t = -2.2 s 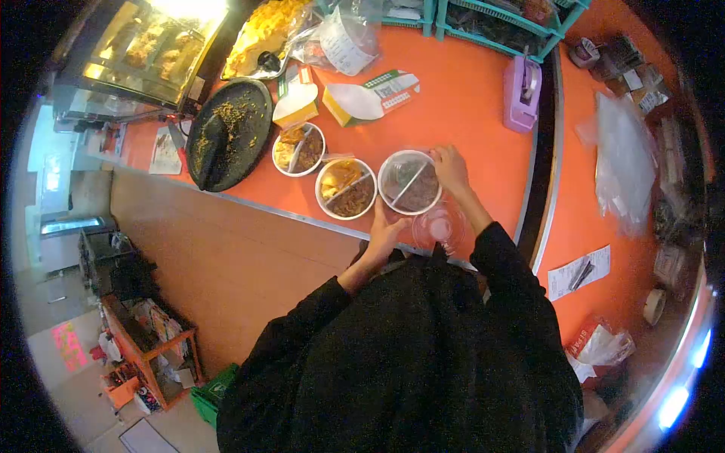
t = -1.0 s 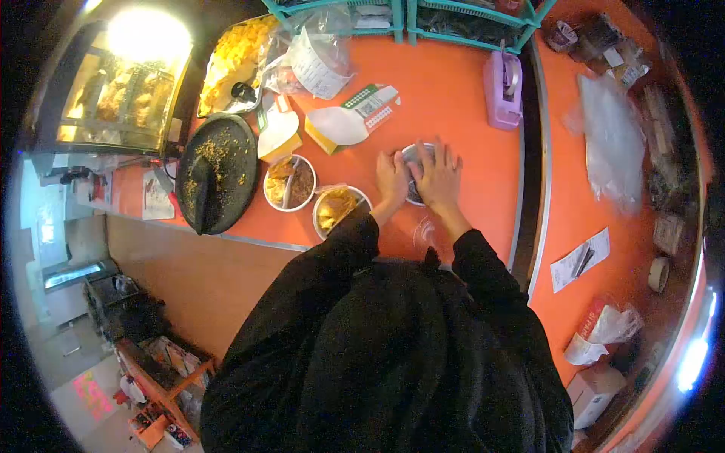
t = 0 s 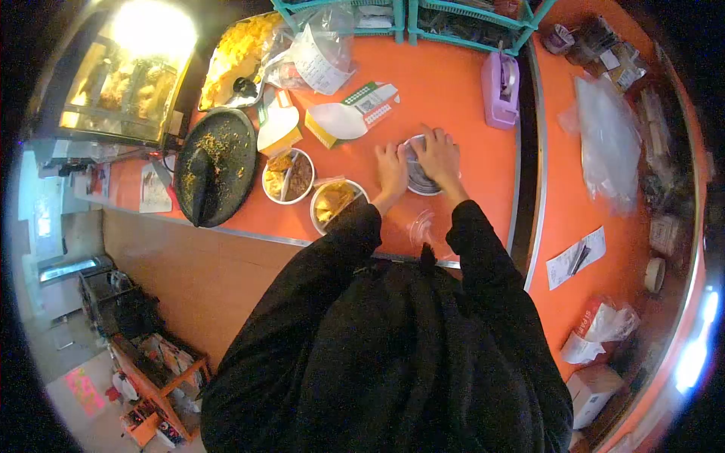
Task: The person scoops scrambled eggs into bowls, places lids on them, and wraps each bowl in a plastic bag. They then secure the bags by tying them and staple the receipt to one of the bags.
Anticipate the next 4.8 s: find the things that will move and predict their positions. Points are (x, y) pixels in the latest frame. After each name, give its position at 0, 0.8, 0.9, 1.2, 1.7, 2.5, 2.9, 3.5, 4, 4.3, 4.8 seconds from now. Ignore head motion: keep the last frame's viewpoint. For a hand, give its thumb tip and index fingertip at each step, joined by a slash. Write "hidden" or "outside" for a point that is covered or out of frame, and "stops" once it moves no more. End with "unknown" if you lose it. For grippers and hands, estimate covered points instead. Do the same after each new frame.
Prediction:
lidded divided food bowl: (425, 165) (410, 165) stops
divided bowl of eggs and meat: (338, 205) (338, 205) (342, 210) (348, 205) (349, 198) (350, 197) (356, 194) (425, 164) stops
divided bowl of eggs and meat: (288, 176) (288, 176) (288, 176) (288, 176) (288, 176) (288, 176) (288, 176) (288, 176) (283, 173) (297, 184) (333, 176)
clear round plastic lid: (427, 229) (425, 237) (420, 233) (319, 170) (344, 195) (346, 195) (353, 192) (424, 163) stops
open yellow and green paper box: (349, 114) (349, 114) (349, 114) (344, 120) (364, 115) stops
left hand: (403, 149)/(398, 143) (323, 229)/(310, 215) (320, 228)/(310, 213) (322, 221)/(315, 203) (329, 207)/(321, 195) (326, 197)/(321, 194) (334, 195)/(330, 190) (401, 153)/(397, 149) (305, 181)/(279, 174) (273, 200)/(269, 193) (304, 191)/(302, 180)
right hand: (418, 141)/(427, 129) (425, 237)/(436, 220) (424, 232)/(430, 220) (349, 168)/(338, 157) (337, 214)/(333, 186) (338, 186)/(352, 162) (350, 183)/(358, 163) (449, 143)/(453, 153) outside outside outside

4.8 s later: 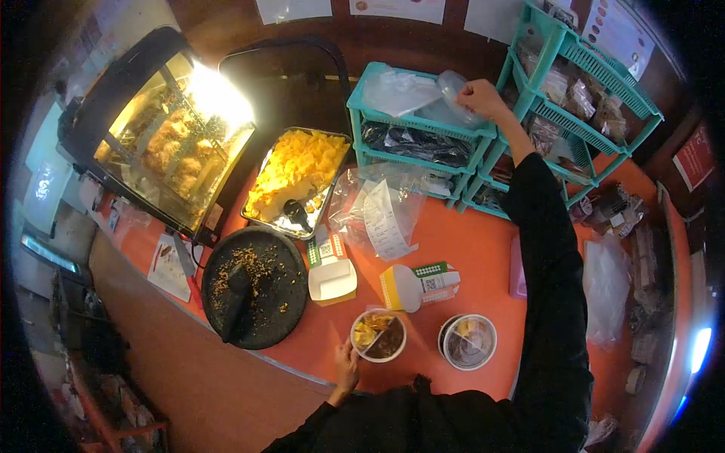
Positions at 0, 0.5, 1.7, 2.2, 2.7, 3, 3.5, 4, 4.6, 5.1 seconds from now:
divided bowl of eggs and meat: (378, 335) (390, 346) stops
clear round plastic lid: (458, 97) (444, 103) (457, 90) (426, 303) (426, 349) (400, 358) (447, 118) (387, 169) (409, 359) (454, 437)
clear round plastic lid: hidden hidden hidden (432, 293) (439, 337) (473, 313) (543, 290) (521, 131) (477, 162) (477, 162)
left hand: (354, 348)/(351, 336) (340, 345)/(327, 334) (370, 287)/(365, 271) (463, 344)/(451, 320) (441, 385)/(435, 379) (362, 393)/(371, 360) (426, 126)/(430, 126) (346, 191)/(355, 183) (389, 407)/(402, 362) outside/(447, 431)
right hand: (457, 102)/(464, 101) (452, 111)/(452, 105) (461, 100)/(466, 97) (473, 327)/(471, 304) (458, 372)/(468, 351) (507, 327)/(511, 309) (572, 323)/(575, 307) (523, 177)/(533, 160) (452, 378)/(463, 360) (459, 439)/(464, 421)

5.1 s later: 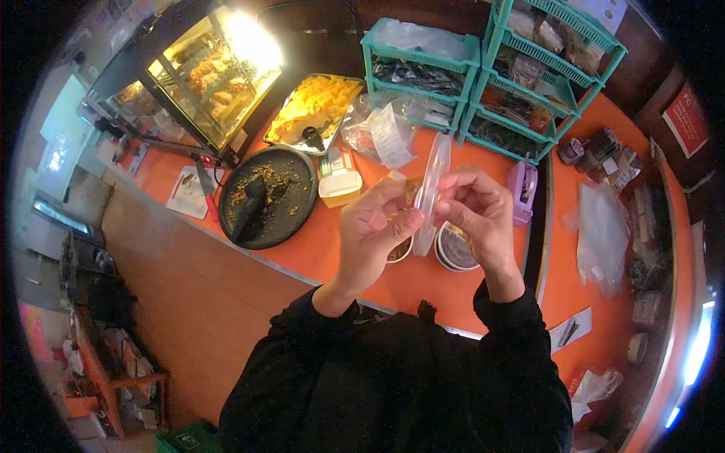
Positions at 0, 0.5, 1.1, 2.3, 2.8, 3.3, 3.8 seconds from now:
clear round plastic lid: (431, 195) (415, 213) (432, 182) (400, 181) (384, 179) (394, 168) (382, 161)
left hand: (417, 211)/(422, 183) (409, 224)/(410, 213) (434, 274)/(432, 230) (424, 225)/(414, 222) (418, 198)/(403, 211) (409, 181)/(392, 191) (412, 160)/(391, 145)
right hand: (438, 208)/(439, 182) (425, 230)/(428, 206) (425, 255)/(436, 225) (428, 233)/(432, 213) (424, 199)/(423, 187) (427, 174)/(423, 167) (406, 170)/(409, 166)

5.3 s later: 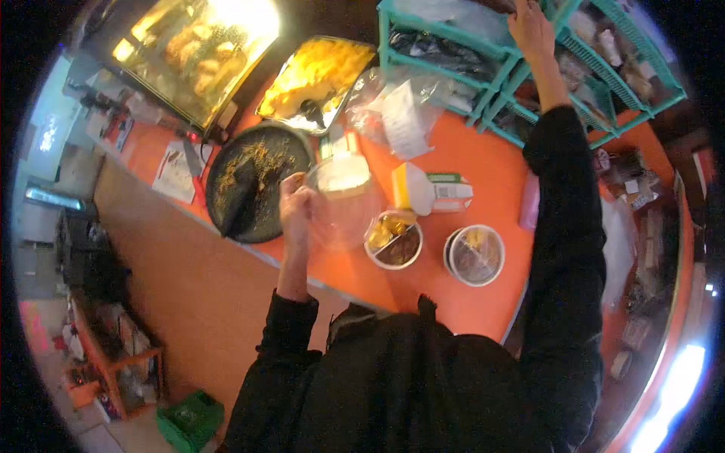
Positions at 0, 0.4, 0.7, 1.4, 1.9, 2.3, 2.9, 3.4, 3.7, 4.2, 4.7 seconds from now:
divided bowl of eggs and meat: (393, 240) (393, 240) (393, 240) (387, 256) (390, 259) (389, 259) (389, 251) (387, 252) (390, 251) (388, 248) (389, 240)
clear round plastic lid: (344, 202) (390, 248) (398, 236) (387, 254) (390, 258) (389, 258) (389, 250) (387, 251) (390, 250) (388, 247) (389, 239)
left hand: (311, 190)/(306, 177) (359, 235)/(355, 219) (383, 210)/(387, 205) (371, 236)/(371, 225) (379, 237)/(384, 228) (382, 232)/(384, 230) (371, 247)/(370, 235) (377, 221)/(379, 223) (385, 218)/(383, 224) (391, 242)/(390, 220) (399, 263)/(404, 234)
right hand: (516, 16)/(522, 12) (370, 228)/(377, 219) (425, 207)/(432, 211) (404, 236)/(412, 238) (407, 246)/(416, 239) (388, 247)/(403, 227) (393, 244)/(408, 225) (386, 232)/(394, 222) (395, 218)/(399, 228) (404, 230)/(413, 227) (392, 282)/(392, 278)

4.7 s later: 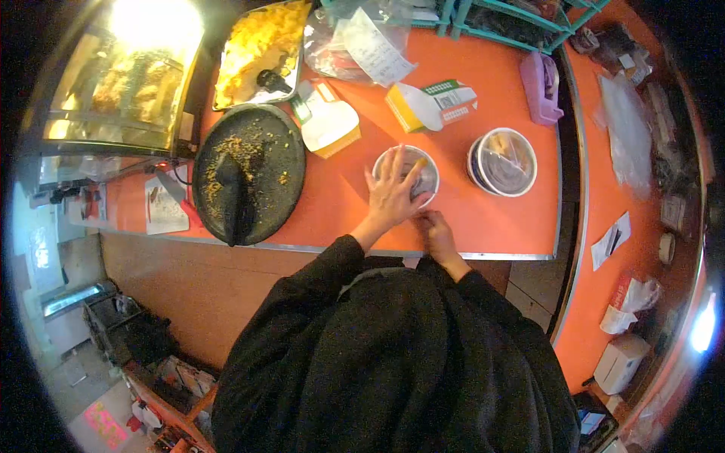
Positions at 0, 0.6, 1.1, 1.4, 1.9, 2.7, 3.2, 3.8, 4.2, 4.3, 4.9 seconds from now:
divided bowl of eggs and meat: (407, 177) (425, 163) (422, 168) (419, 174) (452, 184) (520, 158) stops
clear round plastic lid: (407, 176) (426, 161) (422, 167) (419, 173) (452, 182) (523, 157) stops
clear plastic bag: hidden hidden hidden hidden (654, 149) (656, 151) (650, 153) (640, 203) (607, 230) (607, 242) (592, 259)
left hand: (427, 197)/(422, 163) (413, 190)/(402, 170) (403, 180)/(396, 167) (395, 171)/(395, 163) (420, 183)/(423, 176) (628, 187)/(629, 168) (632, 158)/(621, 128) (623, 193)/(617, 183) (593, 220)/(588, 209) (598, 233)/(593, 216) (578, 279)/(573, 268)
right hand: (426, 221)/(424, 216) (360, 145)/(347, 145) (341, 159)/(340, 152) (512, 193)/(512, 187) (620, 189)/(619, 186) (651, 133)/(649, 137) (635, 166)/(637, 164) (619, 189)/(621, 191) (590, 224)/(595, 223) (591, 219)/(595, 222) (575, 202)/(582, 203)

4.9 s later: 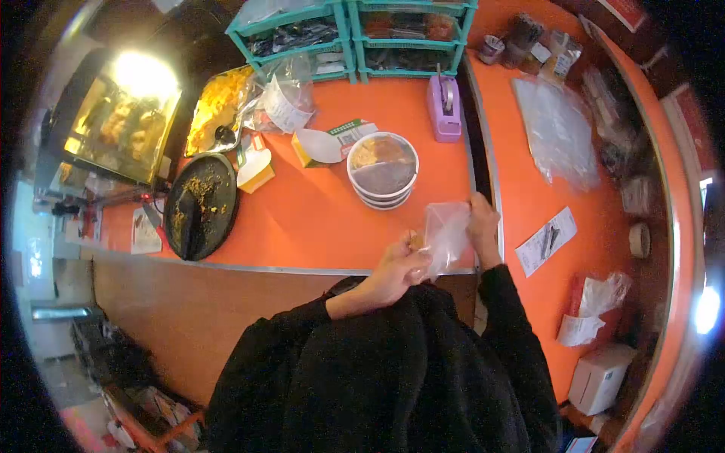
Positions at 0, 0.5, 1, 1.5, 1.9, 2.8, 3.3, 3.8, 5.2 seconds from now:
clear plastic bag: (443, 236) (400, 236) (339, 238) (372, 235) (380, 249) (384, 247) (407, 246) (385, 233) (281, 164)
thin translucent plastic glove: hidden hidden hidden hidden hidden hidden hidden outside (261, 15)
left hand: (429, 259)/(419, 249) (380, 229)/(380, 201) (349, 226)/(349, 211) (352, 232)/(344, 214) (322, 237)/(329, 242) (348, 217)/(350, 220) (378, 242)/(391, 231) (369, 232)/(375, 226) (214, 85)/(214, 81)
right hand: (467, 200)/(476, 200) (424, 226)/(424, 205) (395, 253)/(392, 243) (402, 243)/(401, 231) (429, 256)/(440, 246) (424, 250)/(425, 237) (419, 246)/(417, 245) (427, 216)/(426, 220) (257, 8)/(258, 5)

